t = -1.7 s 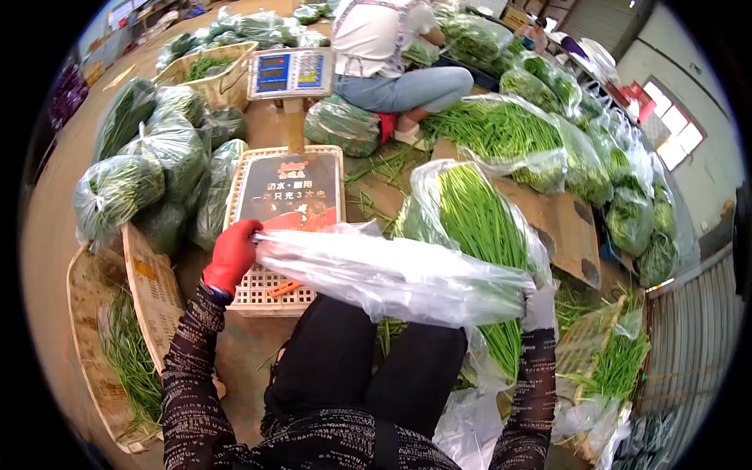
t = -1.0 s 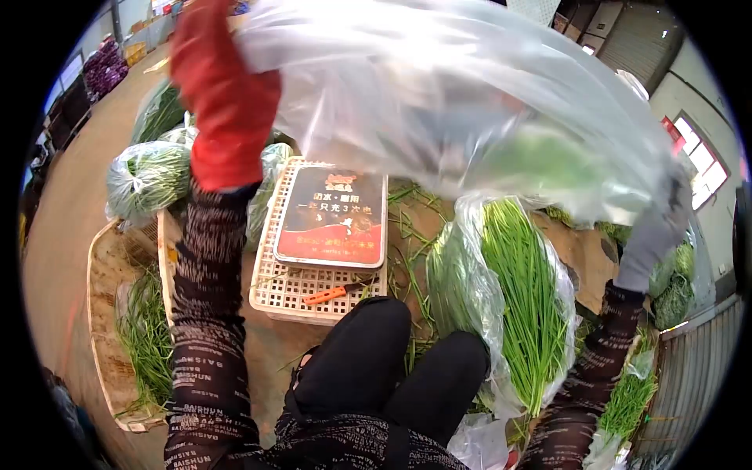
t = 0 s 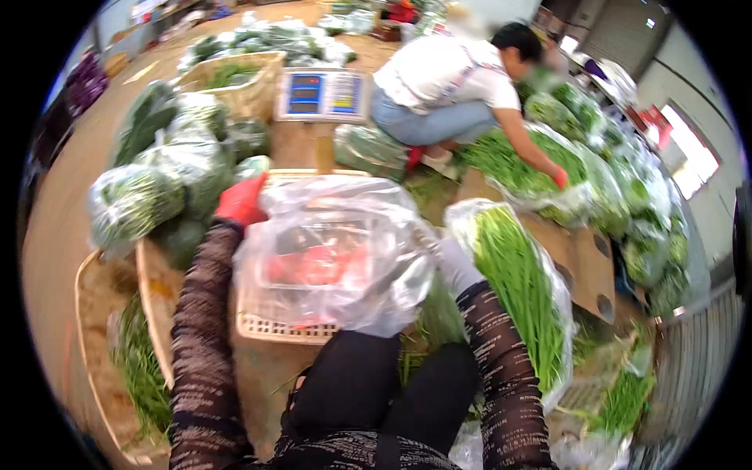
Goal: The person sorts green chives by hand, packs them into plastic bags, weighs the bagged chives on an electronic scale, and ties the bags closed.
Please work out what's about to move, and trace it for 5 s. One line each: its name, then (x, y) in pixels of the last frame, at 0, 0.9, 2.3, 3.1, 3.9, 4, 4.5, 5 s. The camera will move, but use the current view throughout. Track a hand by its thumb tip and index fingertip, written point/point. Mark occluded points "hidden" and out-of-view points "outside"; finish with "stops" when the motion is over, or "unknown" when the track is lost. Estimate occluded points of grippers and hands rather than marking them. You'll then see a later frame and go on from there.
bunch of green chives: hidden hidden (537, 335) (517, 347) (571, 360) (543, 367) (535, 380) (537, 376)
left hand: (262, 213)/(266, 173) (490, 423)/(515, 407) (479, 423)/(483, 418) (492, 409)/(510, 399) (506, 414)/(512, 402) (500, 414)/(504, 402) (506, 422)/(505, 413) (493, 435)/(494, 406)
right hand: (414, 226)/(424, 227) (551, 398)/(559, 388) (555, 376)/(574, 347) (503, 413)/(517, 392) (539, 406)/(523, 399) (520, 409)/(505, 403) (498, 427)/(504, 410) (498, 419)/(493, 410)

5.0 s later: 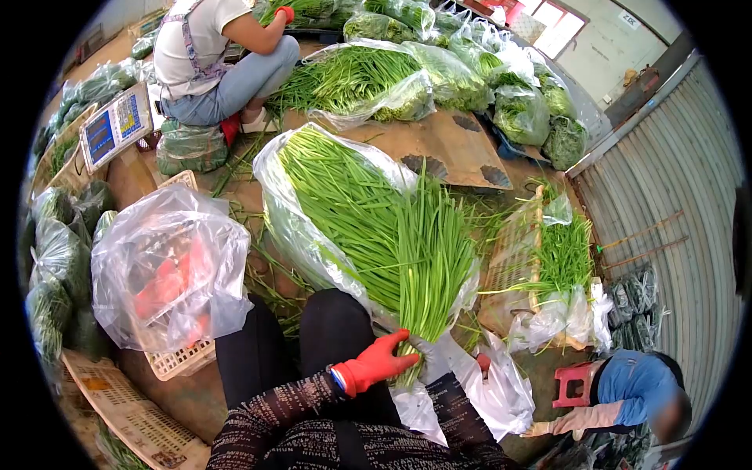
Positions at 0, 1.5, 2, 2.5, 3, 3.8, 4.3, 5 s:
clear plastic bag: (169, 268) (169, 268) (169, 268) (169, 268) (169, 268) (174, 251) (144, 259) (146, 281)
bunch of green chives: (428, 276) (502, 258) (434, 280) (419, 289) (449, 269) (86, 292) (107, 297) (127, 153)
left hand: (413, 360)/(399, 329) (389, 413)/(389, 410) (385, 361)/(391, 370) (403, 341)/(400, 315) (323, 389)/(337, 390) (124, 327)/(96, 315) (89, 337)/(80, 322) (79, 322)/(92, 323)
right hand: (412, 339)/(403, 331) (513, 320)/(470, 283) (444, 330)/(413, 320) (417, 352)/(400, 337) (464, 311)/(429, 294) (118, 362)/(102, 326) (159, 268)/(139, 247) (108, 229)/(106, 223)

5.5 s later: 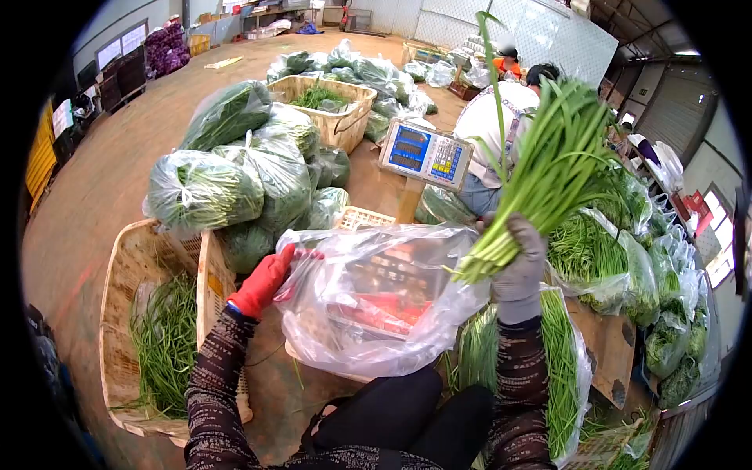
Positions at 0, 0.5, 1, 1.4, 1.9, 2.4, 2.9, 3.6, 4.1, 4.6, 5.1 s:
clear plastic bag: (376, 296) (371, 279) (380, 279) (364, 284) stops
bunch of green chives: (546, 176) (310, 271) (364, 276) (367, 282) stops
left hand: (293, 250)/(312, 264) (236, 224)/(260, 230) (277, 232)/(287, 237) (238, 218)/(216, 192) (503, 455)/(537, 438) (496, 450)/(517, 445) (491, 451)/(519, 445) (522, 464)/(555, 445) (533, 439)/(530, 439) (521, 435)/(523, 440) (520, 439)/(523, 437)
right hand: (515, 223)/(502, 216) (405, 316)/(403, 289) (435, 302)/(439, 279) (575, 357)/(578, 353) (547, 438)/(552, 431) (522, 442)/(550, 427) (512, 430)/(524, 413) (562, 419)/(584, 406) (536, 442)/(542, 435) (531, 443)/(538, 432) (544, 437)/(560, 435)

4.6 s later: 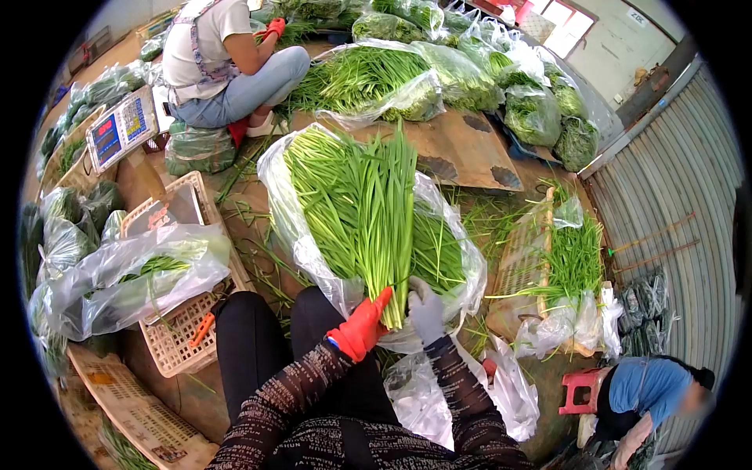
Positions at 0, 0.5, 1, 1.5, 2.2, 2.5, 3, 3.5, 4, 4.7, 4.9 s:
bunch of green chives: (385, 229) (379, 230) (378, 234) (366, 233) (371, 235) (370, 236) (429, 253) (442, 263) (521, 262) (444, 297) (449, 290)
left hand: (387, 294)/(399, 295) (379, 303)/(385, 297) (382, 306)/(386, 298) (379, 302)/(388, 298) (382, 302)/(392, 296) (388, 309)/(394, 300) (418, 361)/(410, 314) (388, 320)/(406, 288) (388, 318)/(403, 297) (411, 364)/(421, 348) (413, 379)/(428, 360)
right hand: (410, 294)/(409, 276) (428, 275)/(446, 261) (430, 286)/(427, 289) (388, 294)/(395, 283) (411, 273)/(426, 263) (421, 269)/(415, 272) (435, 295)/(428, 292) (445, 300)/(434, 293) (507, 309)/(491, 286) (447, 327)/(425, 313) (457, 325)/(438, 306)

